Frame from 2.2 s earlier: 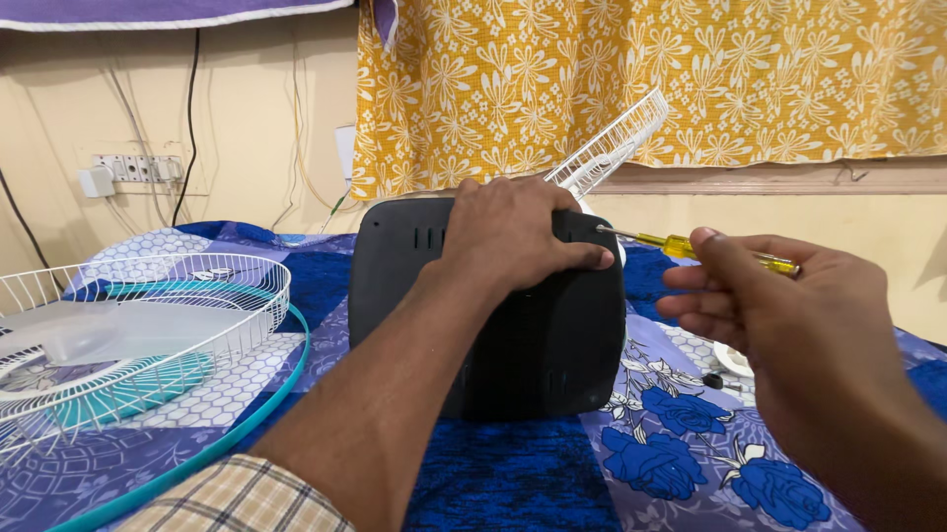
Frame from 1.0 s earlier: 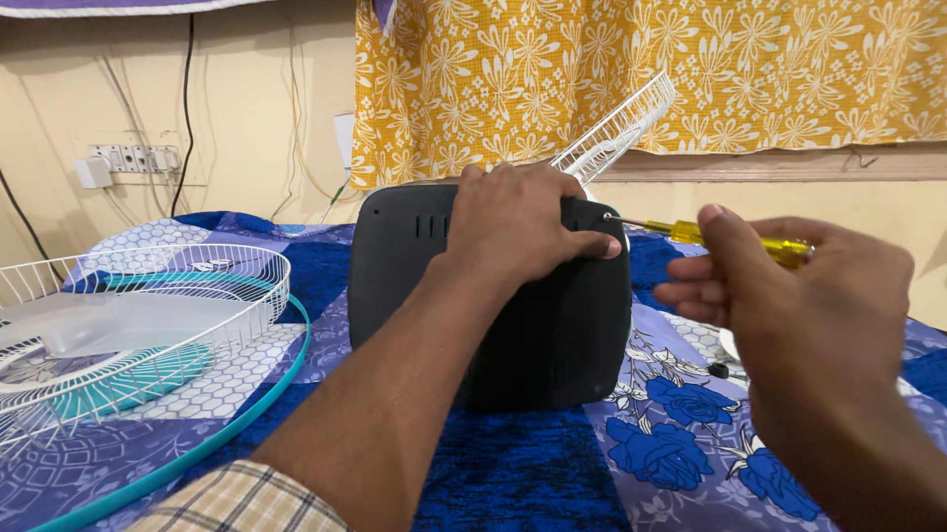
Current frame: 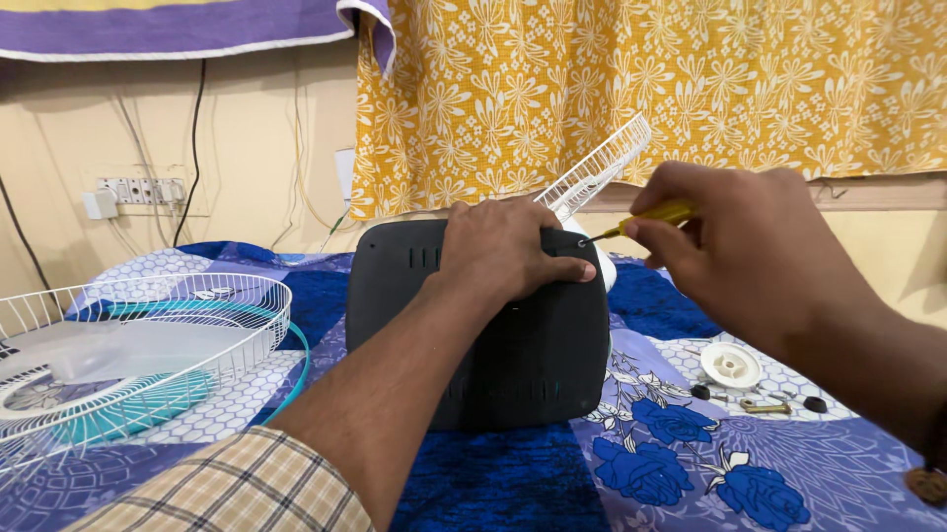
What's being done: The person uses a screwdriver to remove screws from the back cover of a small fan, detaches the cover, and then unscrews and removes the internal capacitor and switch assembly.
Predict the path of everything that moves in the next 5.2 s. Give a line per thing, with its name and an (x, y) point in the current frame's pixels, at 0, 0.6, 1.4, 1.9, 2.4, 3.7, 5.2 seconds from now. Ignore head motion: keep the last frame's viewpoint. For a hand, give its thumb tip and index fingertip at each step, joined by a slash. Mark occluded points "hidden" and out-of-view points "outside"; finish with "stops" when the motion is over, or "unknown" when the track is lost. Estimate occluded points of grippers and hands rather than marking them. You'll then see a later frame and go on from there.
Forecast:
yellow screwdriver: (641, 223) (642, 239) (659, 242) (689, 238) (661, 260) (626, 252) (669, 255)
right hand: (639, 231)/(642, 222) (646, 241)/(652, 240) (670, 258)/(653, 240) (705, 237)/(697, 241) (667, 248)/(664, 273) (645, 258)/(625, 248) (683, 229)/(683, 257)

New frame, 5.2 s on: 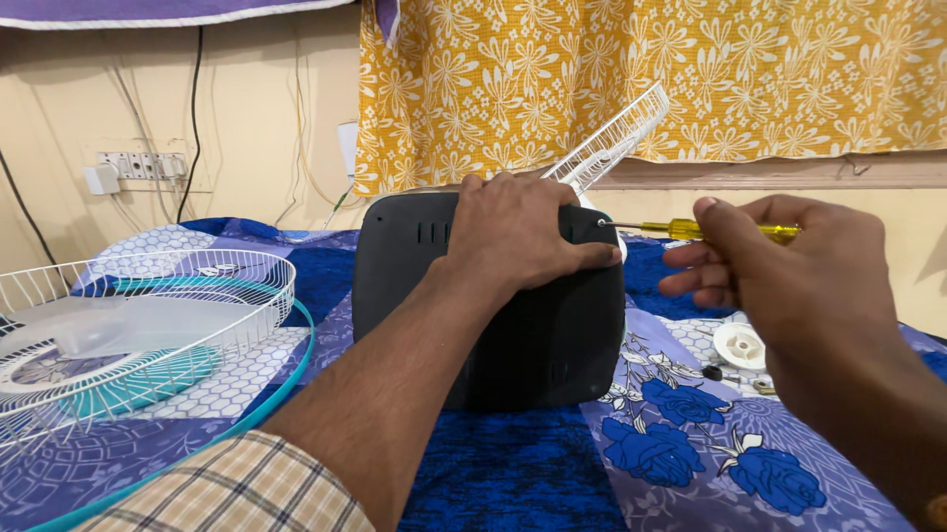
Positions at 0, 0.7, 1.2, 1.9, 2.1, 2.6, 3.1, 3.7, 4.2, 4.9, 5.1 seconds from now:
yellow screwdriver: (690, 229) (663, 224) (695, 236) (683, 237) (680, 235) (667, 189) (623, 225) (704, 218) (680, 232) (672, 230) (665, 226)
small silver screw: (601, 223) (601, 219) (600, 219) (600, 220) (600, 219) (589, 208) (590, 213) (598, 217) stops
right hand: (706, 201)/(704, 232) (668, 235)/(674, 220) (724, 217)/(702, 235) (701, 229)/(686, 241) (696, 230)/(683, 245) (662, 199)/(652, 194) (669, 267)/(634, 234) (735, 211)/(713, 227) (693, 223)/(680, 250) (682, 222)/(680, 238) (671, 221)/(674, 239)

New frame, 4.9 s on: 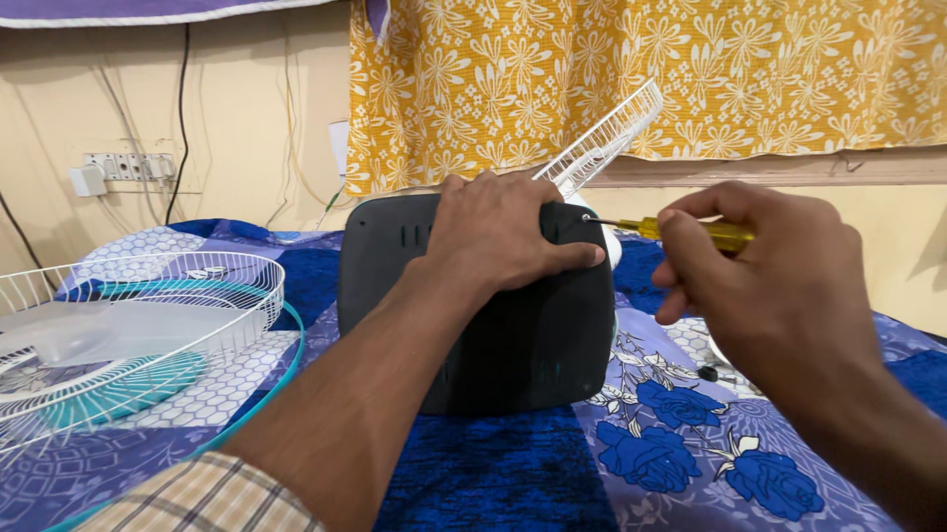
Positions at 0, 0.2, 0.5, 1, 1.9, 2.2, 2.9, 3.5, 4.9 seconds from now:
yellow screwdriver: (660, 229) (652, 225) (650, 221) (648, 218) (687, 229) (666, 228) (669, 228) (644, 210) (687, 248)
left hand: (598, 266)/(551, 212) (601, 268)/(551, 209) (600, 266)/(550, 211) (601, 267)/(551, 213) (601, 267)/(553, 216) (600, 267)/(555, 210) (602, 269)/(550, 212) (602, 270)/(543, 215) (600, 246)/(550, 210)
right hand: (669, 221)/(668, 237) (658, 220)/(662, 238) (656, 216)/(659, 235) (644, 224)/(647, 213) (730, 217)/(703, 237) (697, 216)/(684, 249) (687, 211)/(671, 247) (648, 206)/(651, 219) (736, 237)/(727, 262)

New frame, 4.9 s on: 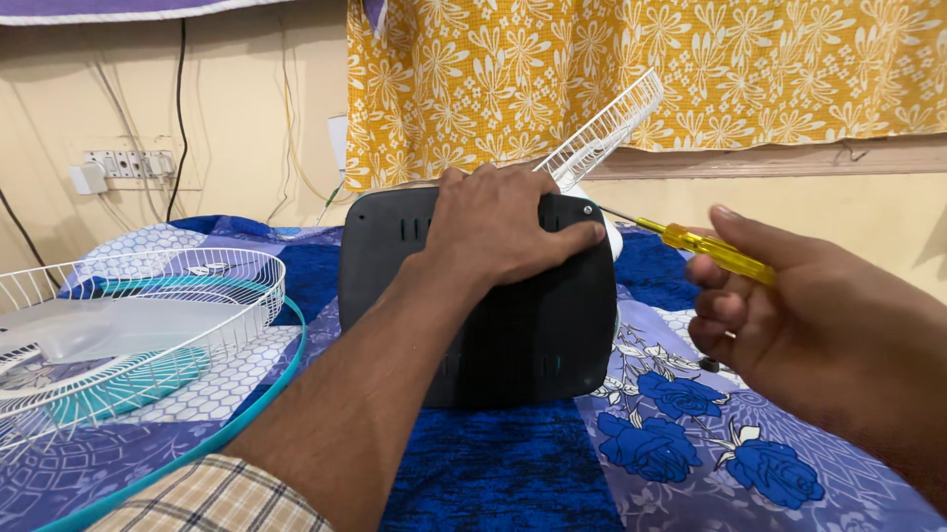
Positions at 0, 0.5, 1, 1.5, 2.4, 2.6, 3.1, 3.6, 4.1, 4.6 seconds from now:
yellow screwdriver: (687, 239) (663, 230) (661, 229) (660, 233) (642, 197) (636, 225) (697, 226) (666, 246) (660, 233) (644, 223)
right hand: (735, 228)/(726, 253) (682, 232)/(670, 263) (667, 234)/(660, 239) (653, 242)/(651, 238) (643, 193)/(620, 180) (652, 236)/(620, 216) (713, 230)/(698, 226) (699, 239)/(683, 263) (687, 230)/(669, 259) (648, 236)/(652, 218)

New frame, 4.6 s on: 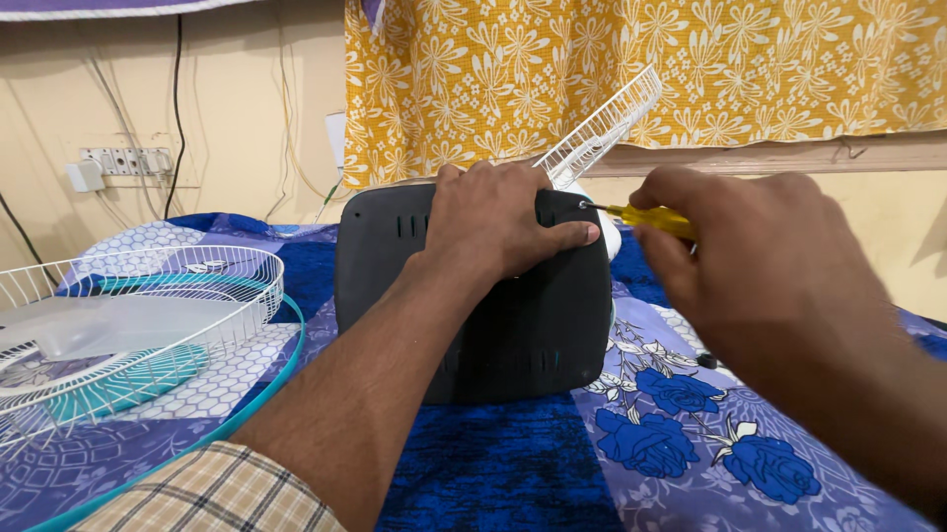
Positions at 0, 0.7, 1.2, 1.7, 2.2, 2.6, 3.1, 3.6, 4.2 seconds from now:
yellow screwdriver: (641, 217) (683, 214) (666, 245) (661, 242) (653, 214) (658, 220) (707, 222) (666, 249) (666, 244)
right hand: (645, 231)/(649, 213) (715, 212)/(690, 227) (691, 232)/(679, 255) (689, 232)/(666, 250) (648, 208)/(663, 200) (661, 232)/(651, 216) (741, 216)/(715, 230) (690, 236)/(685, 264) (697, 236)/(694, 272)

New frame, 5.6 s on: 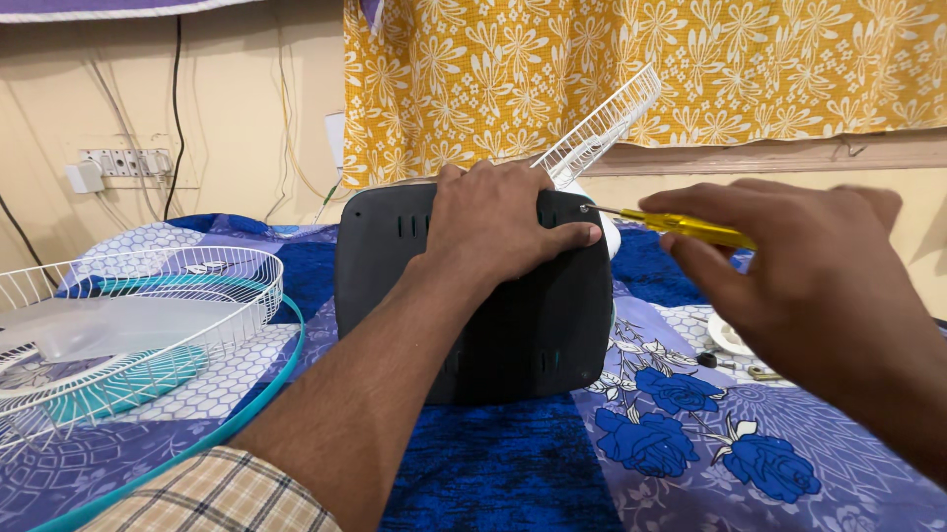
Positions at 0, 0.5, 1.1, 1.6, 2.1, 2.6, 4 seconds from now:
yellow screwdriver: (670, 223) (719, 236) (642, 332) (642, 351) stops
left hand: (599, 241)/(541, 204) (593, 242)/(544, 203) (593, 230)/(548, 178) (596, 222)/(550, 181) (596, 228)/(549, 182) (588, 227)/(545, 181) (596, 245)/(553, 185)
right hand: (666, 241)/(658, 209) (743, 236)/(724, 247) (638, 346)/(644, 321) (654, 312)/(659, 306) (598, 200)/(614, 181) (576, 212)/(603, 186) (588, 218)/(606, 210)

